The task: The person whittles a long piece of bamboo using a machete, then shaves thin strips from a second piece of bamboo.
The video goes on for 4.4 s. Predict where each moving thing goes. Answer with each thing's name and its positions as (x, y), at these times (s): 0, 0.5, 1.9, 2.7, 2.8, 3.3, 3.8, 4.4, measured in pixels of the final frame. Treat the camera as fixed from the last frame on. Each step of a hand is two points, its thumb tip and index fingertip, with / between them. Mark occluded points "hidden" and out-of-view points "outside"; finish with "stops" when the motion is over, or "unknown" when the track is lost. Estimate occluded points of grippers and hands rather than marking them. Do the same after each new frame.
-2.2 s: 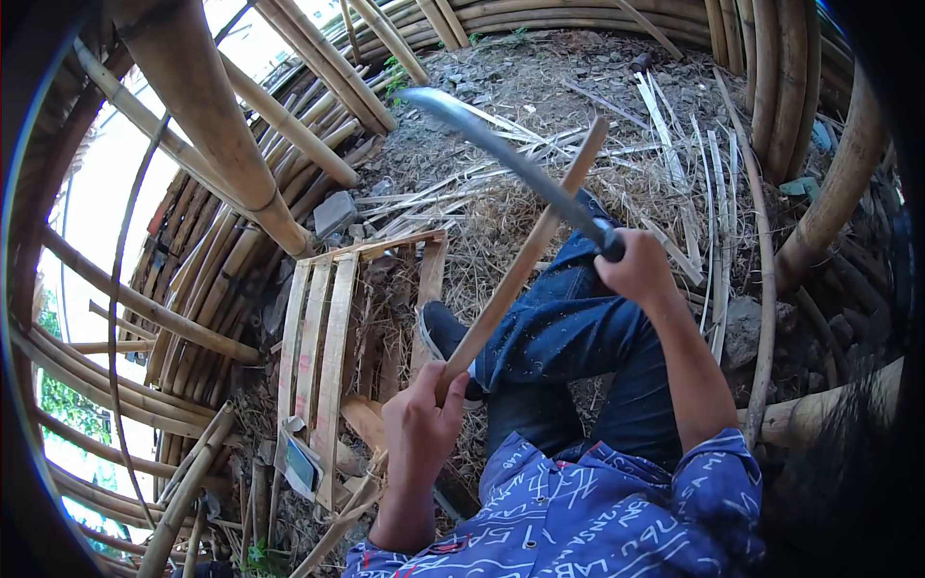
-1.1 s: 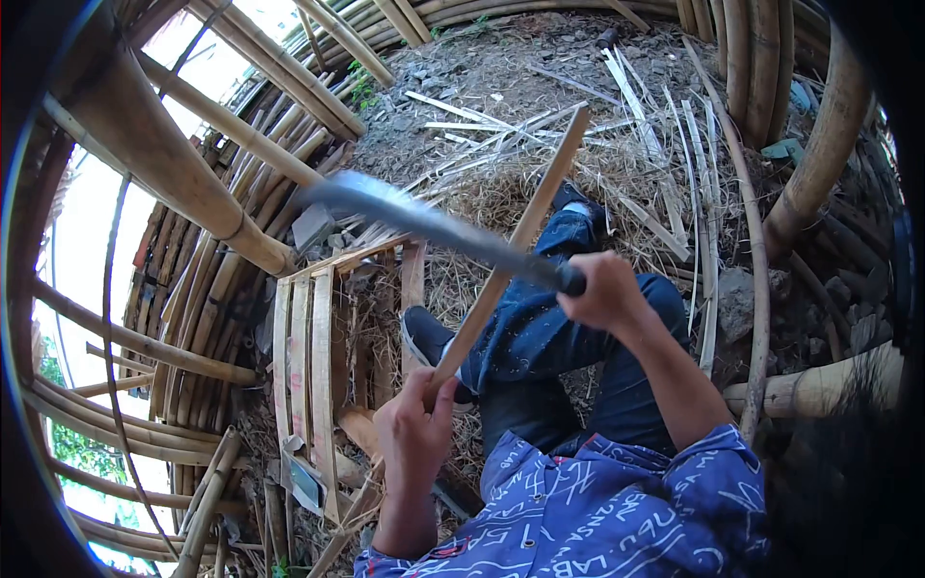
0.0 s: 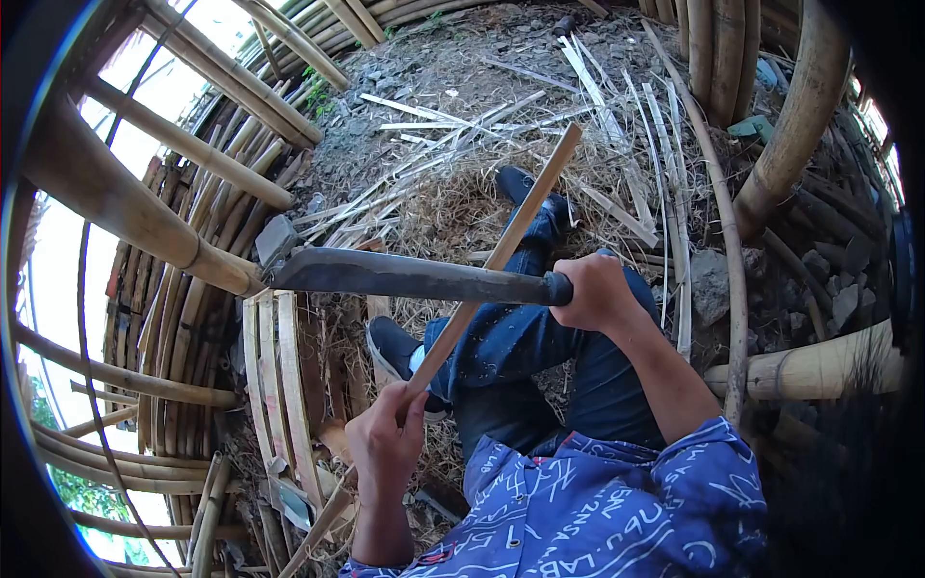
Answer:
machete with dark handle: (441, 280) (564, 158) (618, 261) (605, 273) (604, 276) (630, 252) (648, 246) (634, 257)
long bamboo strip: (434, 361) (381, 375) (583, 364) (578, 371) (576, 371) stops
left hand: (422, 392)/(408, 385) (368, 422)/(356, 414) (590, 364)/(571, 371) (588, 368)/(569, 376) stops
right hand: (556, 291)/(564, 284) (608, 239)/(617, 239) (648, 335)/(672, 344) (639, 337)/(668, 334) (637, 339)/(667, 333) (654, 327)/(679, 326) (674, 314)/(700, 313) (670, 323)/(692, 326)

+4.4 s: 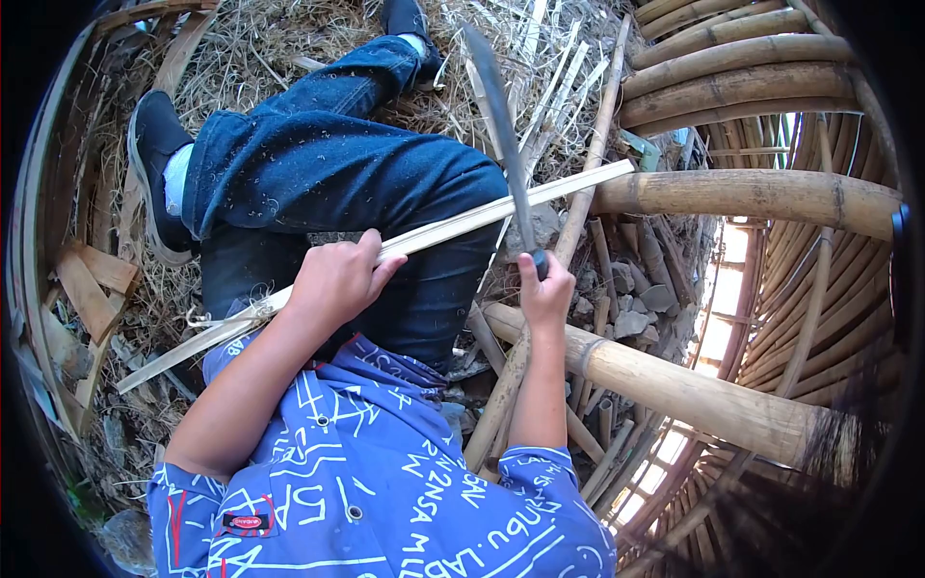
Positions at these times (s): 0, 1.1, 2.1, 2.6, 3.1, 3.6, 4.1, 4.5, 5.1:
machete with dark handle: (510, 159) (505, 144) (586, 123) (594, 125) (511, 141) (580, 147) (523, 160) (490, 136) (507, 116)
long bamboo strip: (376, 256) (374, 254) (369, 257) (367, 259) (372, 257) (364, 258) (353, 262) (318, 244) (393, 245)
left hand: (398, 255)/(364, 255) (397, 254)/(365, 254) (400, 254)/(365, 253) (398, 255)/(365, 255) (398, 258)/(364, 256) (397, 255)/(363, 254) (396, 256)/(365, 251) (367, 229)/(334, 241) (445, 245)/(392, 255)
right hand: (518, 249)/(529, 262) (514, 235)/(527, 249) (569, 202)/(568, 230) (575, 202)/(570, 228) (525, 227)/(539, 243) (556, 205)/(542, 234) (493, 235)/(493, 245) (484, 240)/(490, 249) (515, 225)/(527, 242)

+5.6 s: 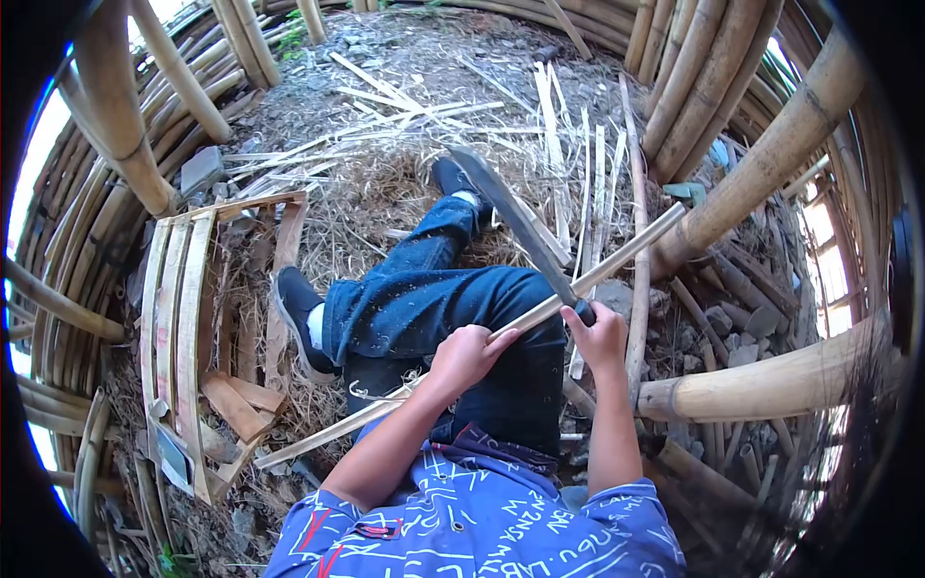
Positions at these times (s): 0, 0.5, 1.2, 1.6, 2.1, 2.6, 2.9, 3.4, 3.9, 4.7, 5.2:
machete with dark handle: (529, 238) (563, 214) (533, 239) (531, 237) (525, 221) (547, 221) (533, 230) (513, 251) (580, 214) (575, 213) (520, 252)
long bamboo strip: (484, 344) (489, 339) (498, 340) (484, 345) (468, 349) (451, 349) (456, 345) (468, 336) (469, 334) (487, 325) (486, 329)
left hand: (516, 329)/(488, 352) (511, 331)/(480, 352) (512, 335)/(485, 349) (515, 334)/(489, 346) (504, 326)/(479, 339) (501, 321)/(478, 324) (503, 322)/(482, 323) stops
right hand: (560, 303)/(582, 314) (587, 282)/(601, 299) (576, 299)/(603, 300) (563, 312)/(584, 314) (555, 286)/(578, 290) (567, 294)/(575, 313) (556, 303)/(571, 319) (549, 300)/(577, 314) (586, 280)/(608, 298) (595, 289)/(603, 287) (557, 322)/(568, 315)

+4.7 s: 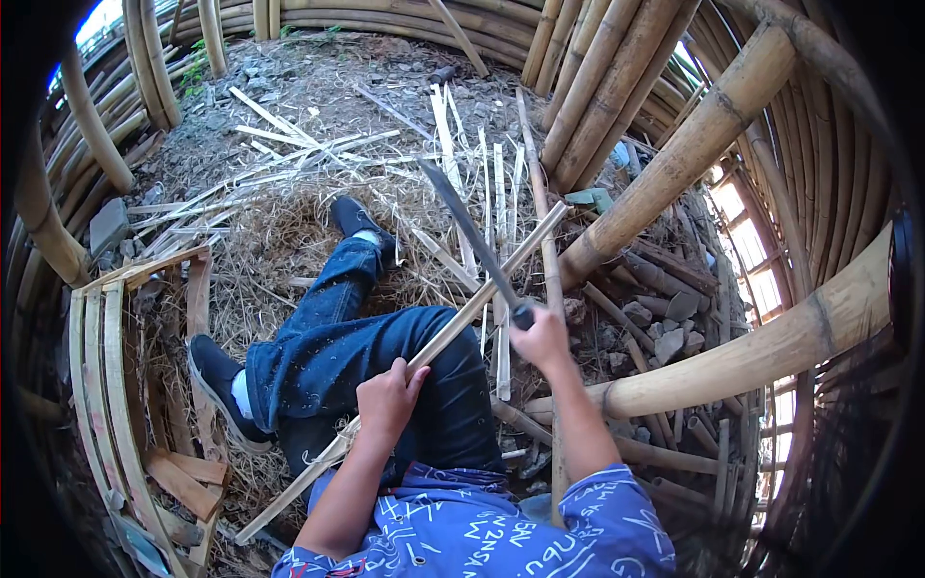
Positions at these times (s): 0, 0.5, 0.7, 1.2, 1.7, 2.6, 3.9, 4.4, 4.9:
machete with dark handle: (480, 246) (429, 292) (423, 299) (459, 264) (435, 286) (438, 289) (447, 268) (454, 262) (469, 226)
long bamboo strip: (408, 371) (407, 375) (406, 375) (402, 377) (405, 374) (407, 371) (393, 385) (393, 385) (401, 376)
right hand: (510, 318)/(517, 314) (476, 356)/(487, 347) (489, 344)/(497, 338) (511, 312)/(525, 313) (498, 327)/(510, 324) (495, 331)/(507, 330) (502, 312)/(512, 314) (492, 317)/(504, 319) (514, 277)/(524, 276)

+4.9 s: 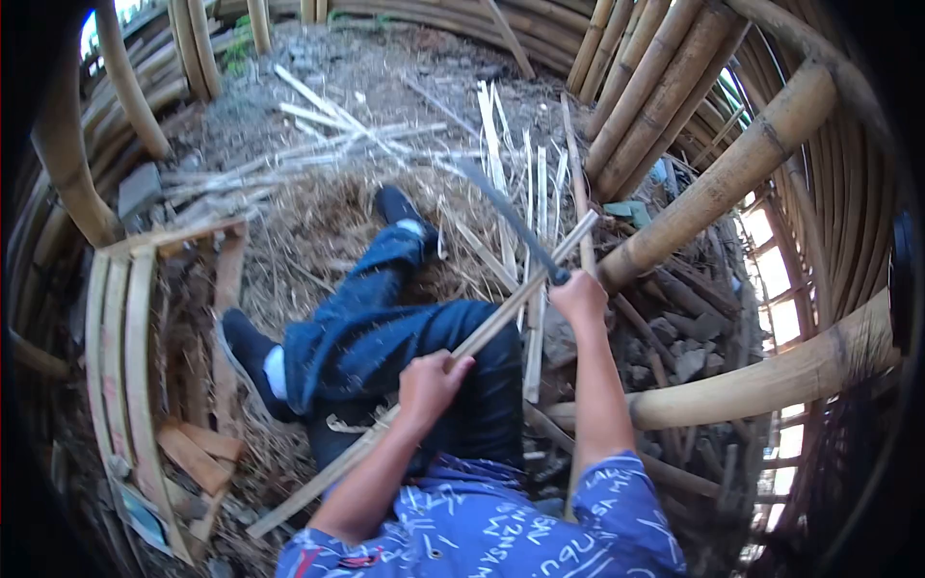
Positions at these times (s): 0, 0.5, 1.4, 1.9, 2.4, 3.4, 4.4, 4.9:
machete with dark handle: (520, 227) (496, 273) (498, 272) (547, 224) (490, 264) (538, 228) (557, 254) (516, 261)
right hand: (560, 281)/(569, 282) (527, 339)/(535, 343) (554, 324)/(561, 324) (586, 279)/(595, 278) (538, 322)/(546, 321) (569, 286)/(576, 286) (548, 303)/(553, 307) (569, 309)/(579, 307)

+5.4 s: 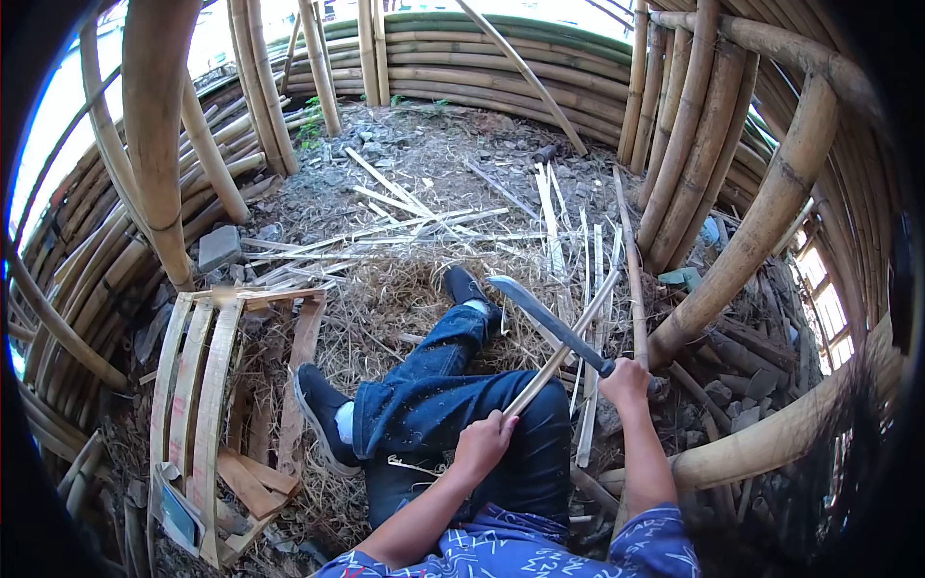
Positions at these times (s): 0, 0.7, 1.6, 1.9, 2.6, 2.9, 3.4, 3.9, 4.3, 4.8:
machete with dark handle: (556, 327) (551, 329) (566, 319) (539, 337) (535, 350) (561, 319) (546, 336) (564, 311) (535, 336) (543, 342)
long bamboo strip: (494, 428) (503, 426) (501, 426) (497, 428) (489, 438) (485, 440) (479, 448) (481, 441) (492, 431) (494, 429)

